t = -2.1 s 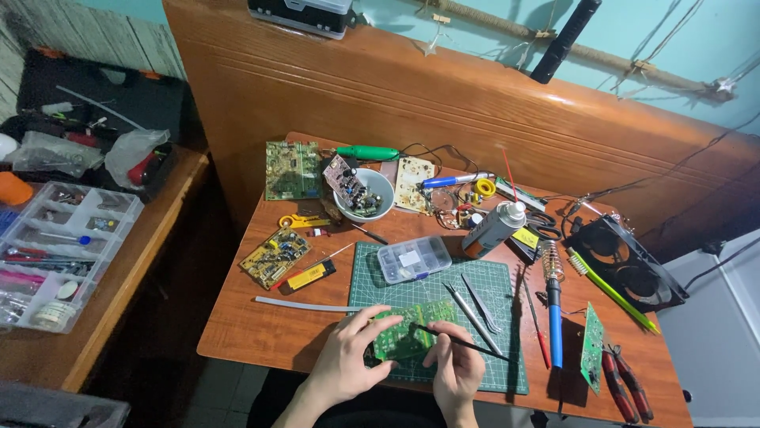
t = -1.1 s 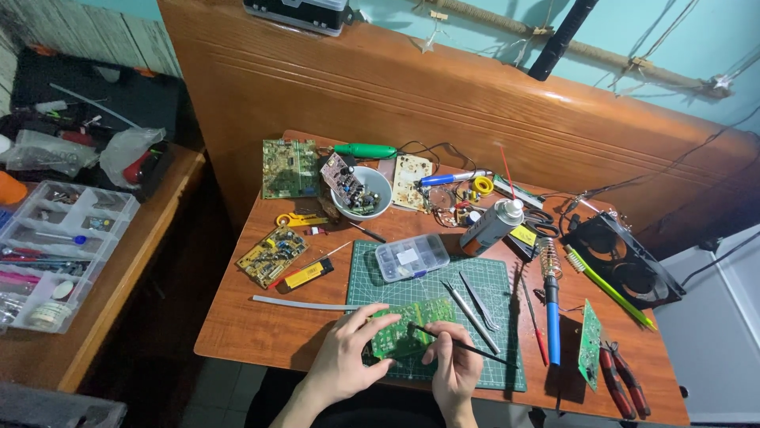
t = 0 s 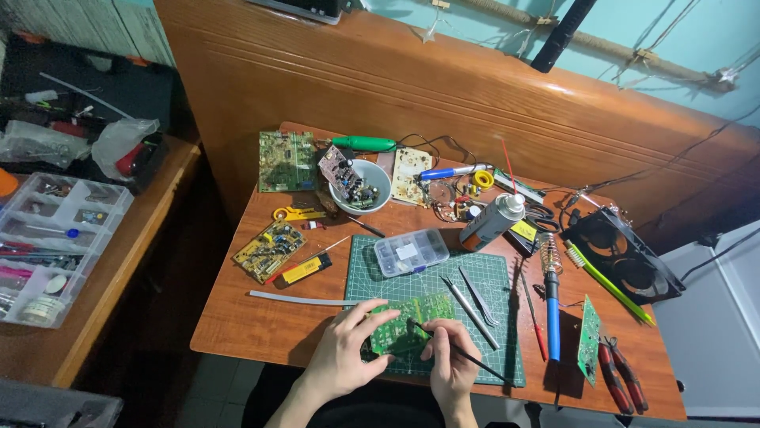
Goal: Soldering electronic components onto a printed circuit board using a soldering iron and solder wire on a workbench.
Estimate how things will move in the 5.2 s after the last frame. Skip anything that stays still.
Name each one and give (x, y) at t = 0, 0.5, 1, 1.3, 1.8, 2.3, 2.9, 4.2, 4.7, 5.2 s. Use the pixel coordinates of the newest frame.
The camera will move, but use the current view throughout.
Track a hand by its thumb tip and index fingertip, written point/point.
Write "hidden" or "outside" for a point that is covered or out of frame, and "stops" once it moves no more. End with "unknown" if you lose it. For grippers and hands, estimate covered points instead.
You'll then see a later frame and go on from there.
thin black brush: (458, 351) (459, 352) (459, 359) (460, 361) (460, 363) (460, 365) (460, 368) (459, 371) (482, 374) (473, 343)
left hand: (388, 357)/(399, 313) (388, 357)/(391, 330) (388, 357)/(395, 323) (388, 358)/(396, 324) (387, 356)/(395, 323) (386, 355)/(395, 324) (387, 358)/(396, 325) (390, 356)/(396, 312) (388, 355)/(395, 307) (383, 349)/(388, 297)
right hand: (442, 328)/(427, 328) (443, 327)/(426, 329) (440, 327)/(425, 331) (439, 328)/(425, 331) (439, 328)/(424, 330) (437, 328)/(424, 331) (439, 331)/(426, 334) (462, 357)/(441, 334) (473, 338)/(471, 343) (466, 335)/(461, 324)

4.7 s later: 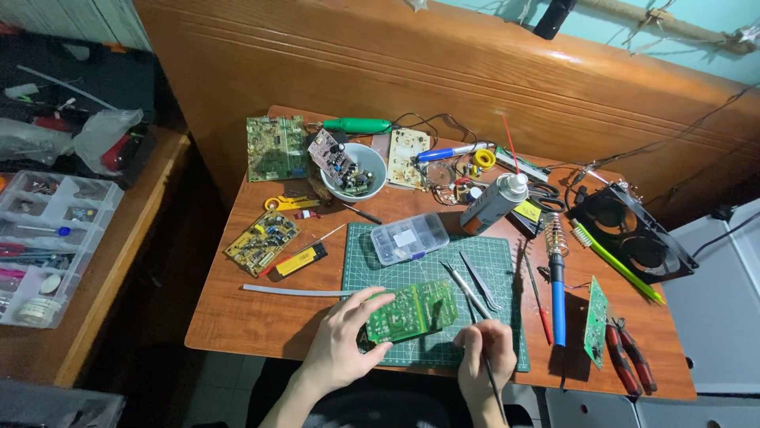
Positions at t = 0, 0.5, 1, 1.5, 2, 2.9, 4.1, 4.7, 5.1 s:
thin black brush: (484, 360) (475, 330) (453, 315) (459, 308) stops
blue-handled soldering iron: (558, 285) (558, 285) (558, 285) (558, 285) (558, 285) (564, 303) (469, 353) stops
left hand: (388, 345)/(393, 296) (381, 339)/(385, 287) (380, 335)/(380, 283) (378, 336)/(384, 289) (379, 338)/(386, 290) (383, 340)/(388, 290) (381, 333)/(378, 280) (381, 334)/(371, 274) (381, 336)/(371, 272)
right hand: (475, 325)/(473, 330) (467, 322)/(462, 312) (428, 367)/(449, 303) (476, 334)/(481, 322) (509, 318)/(540, 305) (573, 323)/(570, 294) (466, 334)/(460, 347) (465, 334)/(459, 343) (465, 340)/(458, 343)

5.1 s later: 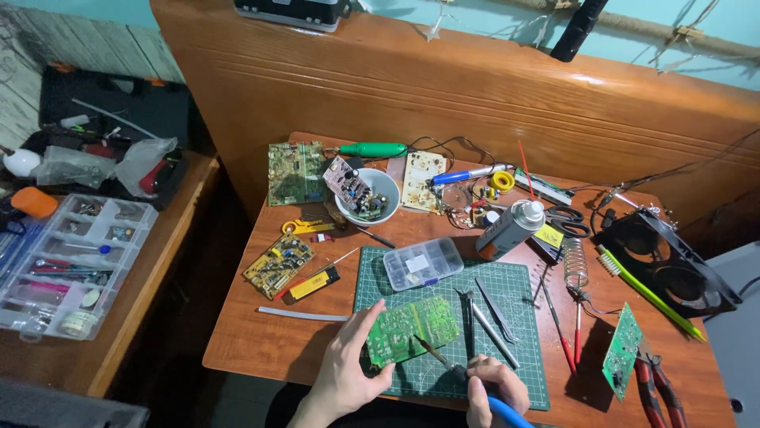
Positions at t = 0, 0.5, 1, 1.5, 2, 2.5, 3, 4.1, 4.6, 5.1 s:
left hand: (391, 365)/(382, 299) (391, 364)/(383, 298) (391, 367)/(389, 304) (388, 368)/(397, 316) stops
right hand: (475, 376)/(469, 378) (467, 373)/(463, 376) (470, 375)/(465, 379) (480, 374)/(476, 380) (480, 367)/(479, 382) (485, 364)/(479, 379) (485, 363)/(480, 380) (468, 365)/(474, 376) stops

